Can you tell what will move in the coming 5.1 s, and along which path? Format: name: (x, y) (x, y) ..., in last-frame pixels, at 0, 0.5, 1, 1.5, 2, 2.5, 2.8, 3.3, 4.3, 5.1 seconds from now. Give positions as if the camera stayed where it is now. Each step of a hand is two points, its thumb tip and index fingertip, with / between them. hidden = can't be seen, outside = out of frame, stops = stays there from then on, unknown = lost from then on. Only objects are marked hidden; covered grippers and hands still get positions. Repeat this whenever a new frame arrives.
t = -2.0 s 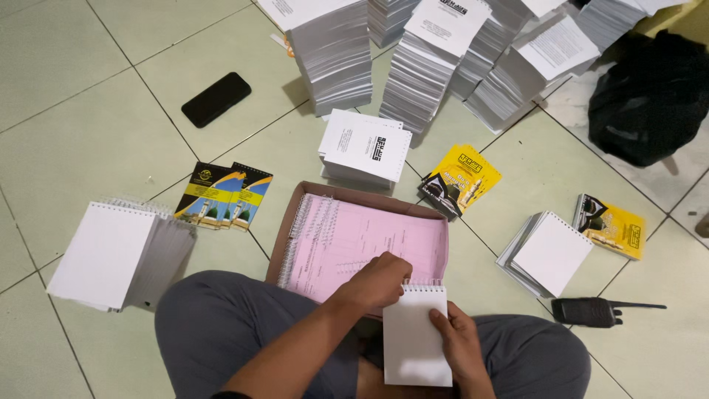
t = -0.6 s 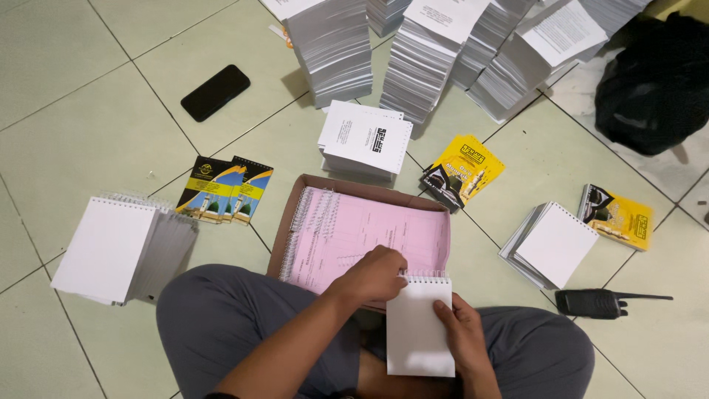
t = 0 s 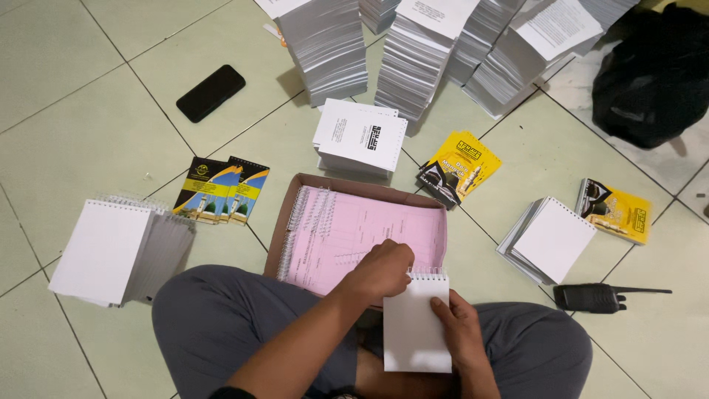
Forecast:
left hand: (404, 279)/(406, 268) (413, 283)/(407, 276) (404, 279)/(407, 274) (407, 278)/(415, 274) (398, 279)/(406, 284) (428, 280)/(435, 278) (438, 284)/(438, 276) (434, 291)/(438, 281) (412, 298)/(414, 285) (402, 293)/(401, 283)
right hand: (434, 300)/(427, 293) (432, 301)/(427, 296) (430, 302)/(424, 296) (430, 302)/(425, 301) (430, 302)/(425, 301) (433, 303)/(427, 295) (433, 303)/(427, 297) (427, 308)/(422, 306) stops

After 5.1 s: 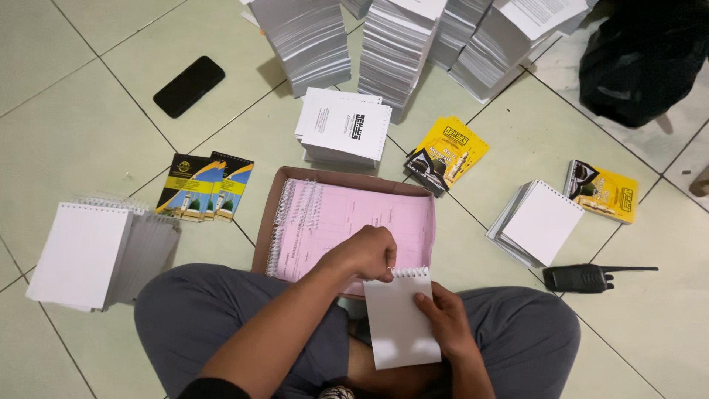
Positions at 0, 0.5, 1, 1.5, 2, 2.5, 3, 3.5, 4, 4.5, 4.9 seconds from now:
white spiral-bound notebook: (401, 318) (402, 318) (401, 319) (402, 319) (402, 322) (402, 328) (399, 330) (395, 337) stops
left hand: (390, 281)/(390, 271) (389, 282)/(387, 271) (377, 281)/(380, 269) (370, 277)/(378, 273) (378, 286)/(381, 271) (382, 286)/(383, 279) (386, 296)/(387, 280) (385, 305)/(381, 295) (412, 286)/(407, 295) (407, 288)/(409, 293) (403, 290)/(405, 281)
right hand: (417, 295)/(411, 293) (418, 296)/(411, 293) (417, 295)/(410, 291) (418, 296)/(410, 293) (417, 295)/(409, 291) (414, 299)/(406, 295) (411, 301)/(403, 297) (407, 307)/(397, 297) (400, 313)/(394, 306) (398, 315)/(394, 312) (399, 309)/(394, 312)

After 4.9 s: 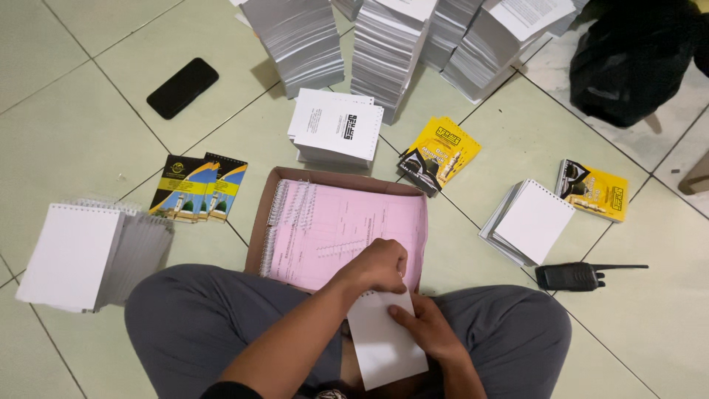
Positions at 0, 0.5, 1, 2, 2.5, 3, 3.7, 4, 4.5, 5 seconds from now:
white spiral-bound notebook: (387, 336) (388, 333) (384, 339) (398, 309) (389, 314) (368, 311) (235, 226) (57, 234) (75, 248) (72, 237)
left hand: (395, 289)/(397, 279) (397, 293)/(381, 281) (368, 306)/(365, 287) (389, 272)/(384, 266) (366, 265)/(365, 280) (334, 261)/(339, 253) (229, 271)/(220, 229) (105, 263)/(43, 239) (119, 270)/(65, 240) (97, 269)/(55, 234)
right hand: (391, 308)/(387, 311) (394, 305)/(393, 311) (391, 314)/(390, 316) (418, 293)/(415, 306) (402, 310)/(406, 294) (381, 306)/(387, 283) (249, 304)/(263, 222) (285, 310)/(281, 274) (371, 318)/(366, 306) (372, 306)/(363, 298)

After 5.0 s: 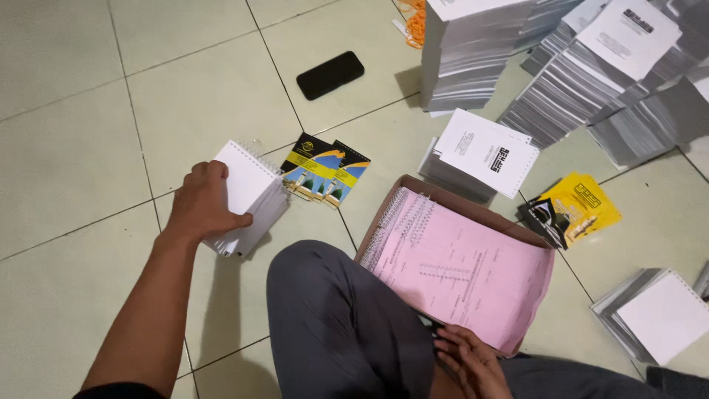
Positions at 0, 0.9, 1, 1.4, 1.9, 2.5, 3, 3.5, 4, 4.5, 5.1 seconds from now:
cardboard box with pink paper and coils: (458, 266) (458, 266) (458, 266) (458, 266) (458, 266) (458, 266) (458, 266) (458, 266) (456, 265) (407, 248) (407, 251)
yellow and black booklet cover: (568, 212) (568, 212) (568, 212) (568, 212) (568, 212) (581, 213) (594, 205) (673, 296) (560, 308) (542, 302) (559, 297)
white punched cover sheet: (665, 317) (665, 317) (665, 317) (665, 317) (654, 315) (665, 331) outside (685, 323) (610, 320) (586, 313) (554, 289)
left hand: (248, 222)/(224, 180) (270, 205)/(216, 174) (269, 182)/(241, 164) (485, 274)/(481, 264) (590, 229)/(569, 211) (567, 214)/(555, 191) (578, 193)/(580, 186) (657, 302)/(657, 295) (535, 356)/(525, 339) (480, 329)/(474, 317) (460, 139)/(438, 119)
right hand: (462, 340)/(449, 328) (483, 354)/(461, 329) (483, 355)/(461, 330) (542, 366)/(513, 358) (652, 327)/(685, 350) (676, 352)/(688, 367) outside (679, 340)/(700, 332) (623, 336)/(616, 325) (594, 328)/(595, 318) (547, 225)/(557, 212)

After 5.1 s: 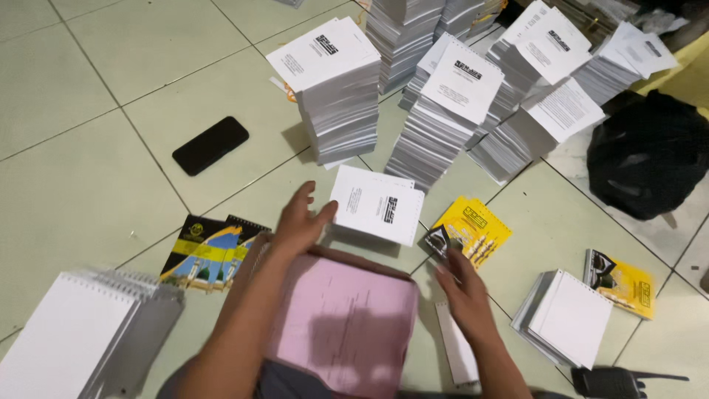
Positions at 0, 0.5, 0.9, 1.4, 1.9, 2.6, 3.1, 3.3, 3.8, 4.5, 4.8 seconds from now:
bundle of printed pages with black logo: (377, 205) (364, 202) (361, 206) (359, 205) (327, 203) (255, 161) (280, 181) (266, 175) (271, 173) (287, 176) (301, 187)
left hand: (335, 203)/(314, 182) (339, 201)/(329, 190) (328, 208)/(323, 199) (331, 205)/(324, 195) (304, 209)/(295, 191) (232, 177)/(216, 159) (262, 186)/(253, 177) (250, 181)/(240, 172) (252, 179)/(241, 169) (263, 182)/(251, 169) (280, 188)/(271, 175)
right hand: (438, 269)/(447, 250) (362, 218)/(400, 200) (376, 227)/(397, 216) (375, 235)/(400, 211) (375, 243)/(393, 213) (416, 231)/(427, 219) (396, 221)/(412, 216) (392, 220)/(414, 213) (393, 222)/(406, 220) stops

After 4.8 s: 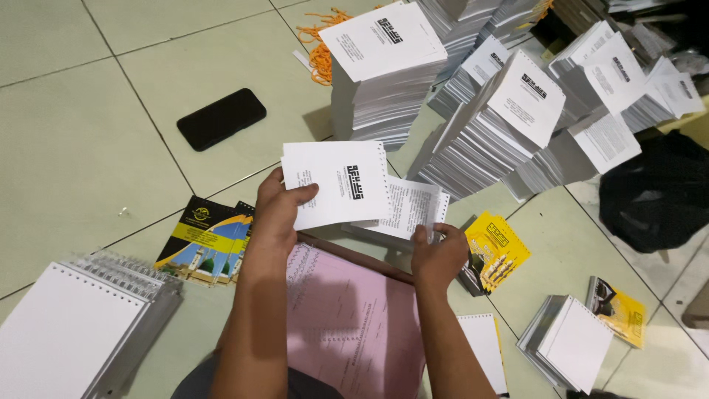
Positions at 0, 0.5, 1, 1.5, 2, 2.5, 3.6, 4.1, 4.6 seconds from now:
bundle of printed pages with black logo: (335, 184) (342, 188) (340, 181) (381, 228) (489, 382) (502, 388) (431, 362) (424, 358) (424, 351)
left hand: (319, 186)/(306, 167) (324, 190)/(314, 171) (319, 189)/(312, 166) (355, 235)/(350, 207) (465, 387)/(459, 342) (483, 385)/(470, 355) (415, 370)/(400, 336) (416, 369)/(388, 325) (396, 355)/(383, 326)
right hand: (422, 230)/(435, 230) (418, 233)/(427, 229) (420, 228)/(430, 225) (462, 257)/(465, 249) outside/(522, 393) (518, 398)/(523, 382) (450, 376)/(460, 355) (445, 376)/(454, 353) (449, 371)/(453, 356)

